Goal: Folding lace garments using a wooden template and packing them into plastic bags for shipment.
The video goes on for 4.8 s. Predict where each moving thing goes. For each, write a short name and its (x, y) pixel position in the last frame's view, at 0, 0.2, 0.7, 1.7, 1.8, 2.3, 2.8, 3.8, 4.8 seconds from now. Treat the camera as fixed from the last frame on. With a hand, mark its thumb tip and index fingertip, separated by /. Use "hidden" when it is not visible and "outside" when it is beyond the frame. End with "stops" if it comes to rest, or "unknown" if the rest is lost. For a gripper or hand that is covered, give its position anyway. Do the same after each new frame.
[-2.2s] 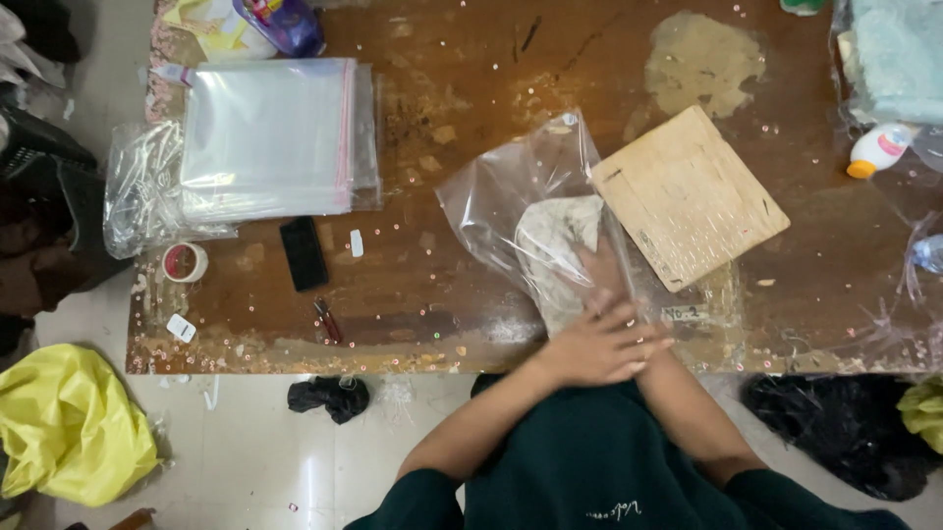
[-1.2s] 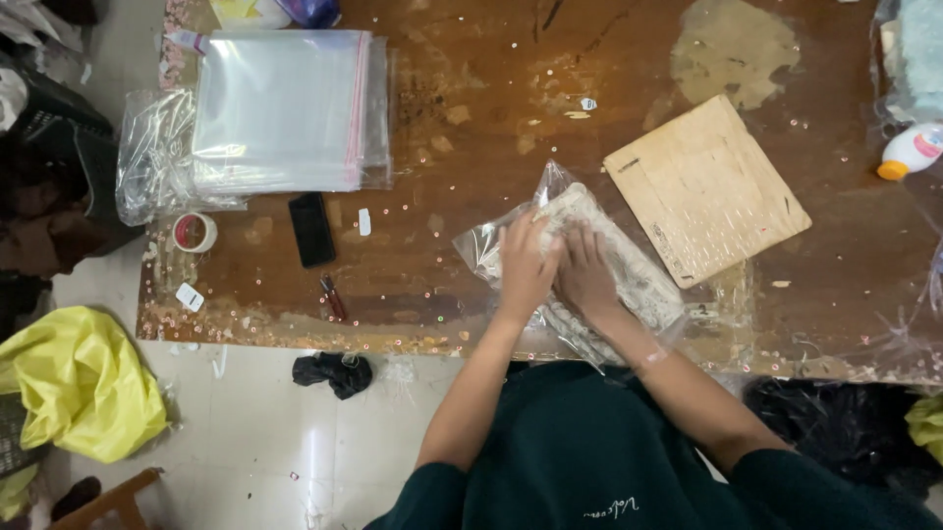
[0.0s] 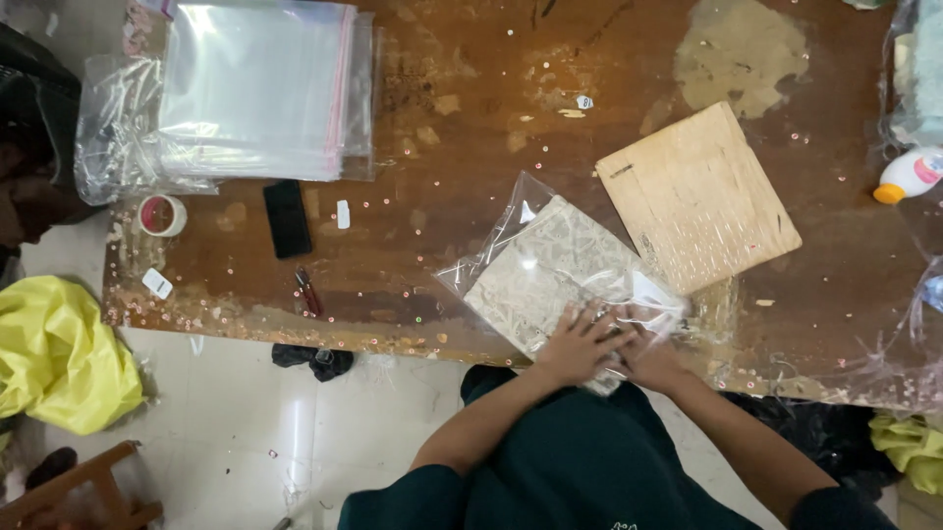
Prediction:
folded cream lace garment: (567, 284) (566, 285) (560, 279) (514, 263) (503, 259) (502, 258) (540, 211) (523, 203) (523, 203)
clear plastic bag: (558, 280) (559, 279) (556, 275) (519, 266) (509, 265) (516, 270) (546, 225) (530, 215) (526, 212)
left hand: (619, 364)/(630, 335) (615, 356)/(629, 339) (622, 361)/(635, 345) (591, 377)/(586, 316) (584, 366)/(579, 312) (503, 318)/(476, 307) (548, 279)/(523, 248) (494, 309)/(491, 301) (460, 283)/(468, 290)
right hand: (597, 365)/(600, 326) (597, 362)/(593, 328) (601, 354)/(594, 319) (556, 336)/(535, 310) (553, 340)/(535, 310) (564, 284)/(588, 242) (560, 303)/(550, 308) (522, 322)/(517, 308) (874, 323)/(871, 321)

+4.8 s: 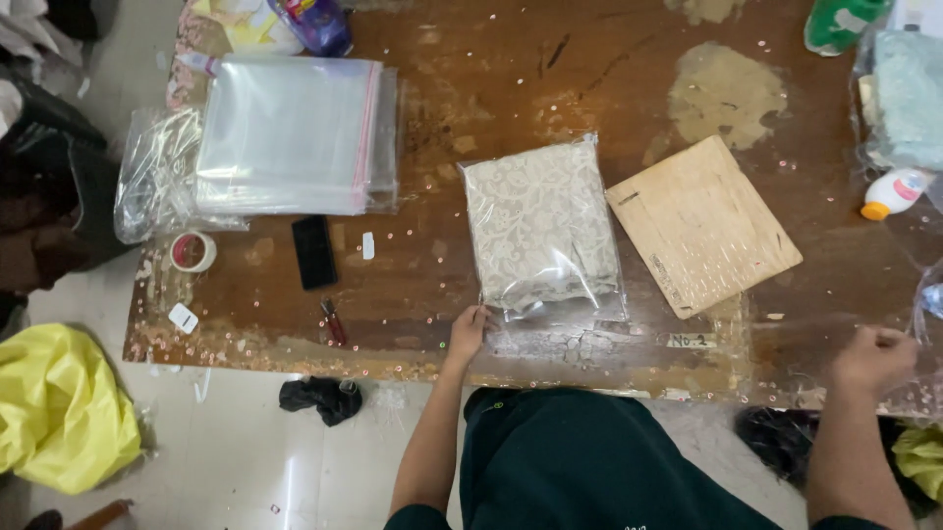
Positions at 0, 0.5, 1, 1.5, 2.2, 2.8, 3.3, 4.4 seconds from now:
folded cream lace garment: (539, 225) (539, 225) (539, 225) (539, 238) (537, 250) (526, 235) (510, 176) hidden
clear plastic bag: (544, 240) (544, 245) (542, 240) (539, 238) (537, 253) (527, 238) (512, 184) hidden
left hand: (483, 308)/(490, 315) (488, 348)/(495, 336) (499, 343)/(495, 335) (492, 325)/(489, 322) (512, 329)/(511, 304) (507, 311)/(503, 285) (461, 277)/(449, 254) (582, 352)/(592, 329)
right hand: (879, 337)/(877, 335) (629, 336)/(608, 324) (622, 327)/(616, 319) (623, 306)/(624, 306) (572, 337)/(572, 304) (553, 340)/(537, 310) (517, 234)/(506, 240) (589, 370)/(585, 344)

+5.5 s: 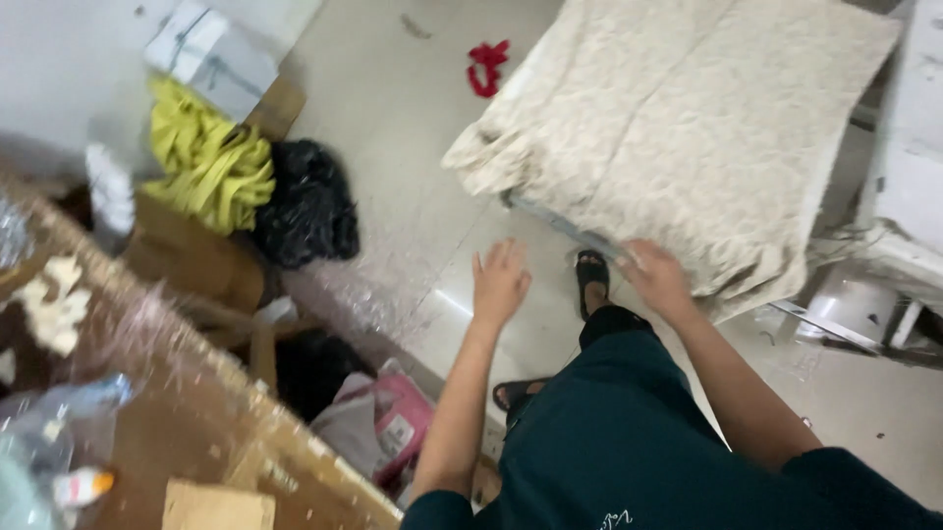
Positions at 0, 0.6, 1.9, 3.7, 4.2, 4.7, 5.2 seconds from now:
cream lace top with sleeves: (693, 132) (711, 89) (492, 144) outside outside outside outside
left hand: (525, 274)/(525, 246) (574, 42)/(570, 59) (308, 343)/(314, 341) outside outside outside outside
right hand: (621, 261)/(623, 244) (821, 122)/(827, 138) outside/(678, 5) outside (218, 479)/(224, 461) (234, 453)/(243, 437) (197, 468)/(201, 453)

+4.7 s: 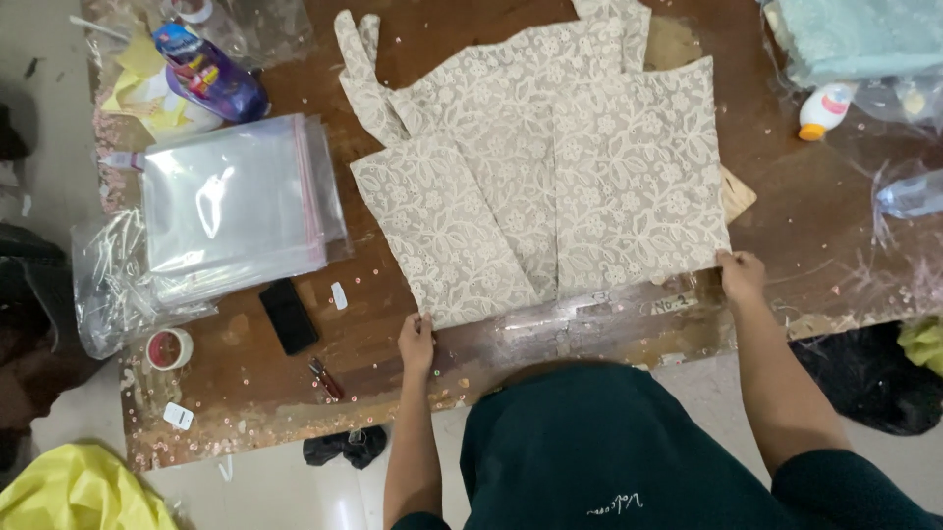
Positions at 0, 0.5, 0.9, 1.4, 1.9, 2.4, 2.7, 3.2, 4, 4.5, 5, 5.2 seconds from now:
cream lace top with sleeves: (545, 180) (552, 201) (552, 199) (549, 216) (516, 212) (516, 212) (516, 212) (520, 241) (519, 197) (487, 176) (561, 217) (571, 226)
square wooden template board: (737, 196) (737, 196) (765, 189) (793, 183) (588, 154) (509, 128) (507, 134) (520, 114) stops
left hand: (425, 316)/(426, 317) (455, 326)/(436, 321) (555, 324)/(554, 293) (542, 342)/(543, 311) (500, 247)/(498, 236) (474, 199)/(464, 193) (450, 273)/(437, 262) (456, 316)/(446, 303) (464, 297)/(465, 292) (453, 317)/(437, 281) (540, 310)/(525, 278) (525, 324)/(529, 302)
right hand: (718, 252)/(722, 260) (753, 254)/(759, 255) (735, 188)/(737, 188) (842, 200)/(864, 199) (657, 182)/(659, 190) (558, 175)/(560, 158) (518, 213)/(514, 186) (419, 288)/(417, 275) (434, 218)/(434, 209) (376, 190)/(383, 161) (549, 262)/(550, 246) (535, 318)/(543, 309)

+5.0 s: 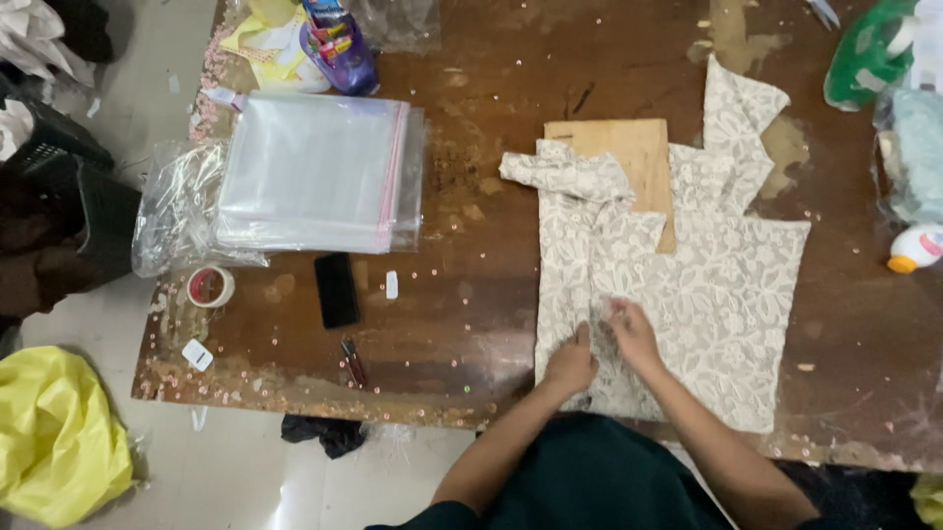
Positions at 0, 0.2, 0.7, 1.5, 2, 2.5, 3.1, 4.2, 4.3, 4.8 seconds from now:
cream lace top with sleeves: (660, 280) (667, 290) (668, 299) (661, 290) (657, 266) (667, 278) (654, 280) (676, 313) (674, 318) (668, 307)
left hand: (595, 361)/(584, 324) (577, 371)/(586, 350) (549, 405)/(550, 372) (571, 388)/(575, 361) (575, 385)/(582, 354) (576, 386)/(584, 357) (576, 391)/(584, 361) (586, 397)/(588, 365) (586, 396)/(587, 364) (573, 353)/(553, 320)
right hand: (612, 315)/(615, 300) (586, 368)/(591, 360) (592, 387)/(591, 370) (582, 368)/(586, 359) (571, 203)/(552, 190) (589, 229)/(574, 215) (738, 270)/(736, 249) (839, 350)/(825, 335) (830, 347)/(809, 327) (598, 379)/(586, 368)

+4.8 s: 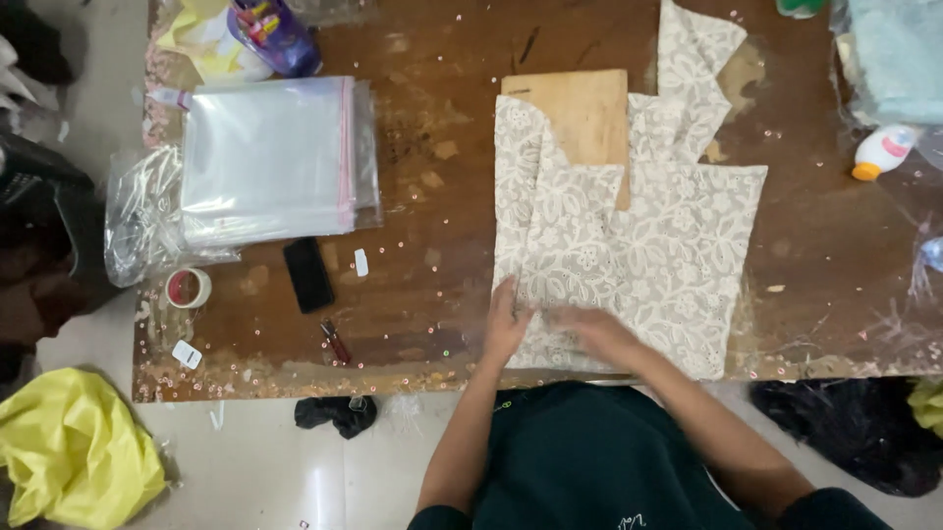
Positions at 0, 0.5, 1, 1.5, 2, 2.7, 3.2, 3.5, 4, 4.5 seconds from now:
cream lace top with sleeves: (619, 243) (613, 242) (606, 234) (582, 233) (584, 230) (531, 242) (519, 250) (520, 251) (529, 249) (518, 241)
left hand: (534, 302)/(513, 274) (544, 320)/(532, 292) (542, 316)/(530, 288) (502, 325)/(496, 303) (628, 308)/(612, 322) (545, 345)/(534, 321) (560, 357)/(565, 351) (536, 345)/(526, 313) (561, 166)/(567, 153) (353, 240)/(367, 218)
right hand: (549, 321)/(542, 314) (613, 214)/(619, 187) (677, 217)/(692, 202) (499, 244)/(506, 212) (687, 182)/(695, 184) (516, 225)/(504, 214) (519, 242)/(524, 204) (553, 353)/(547, 324) stops

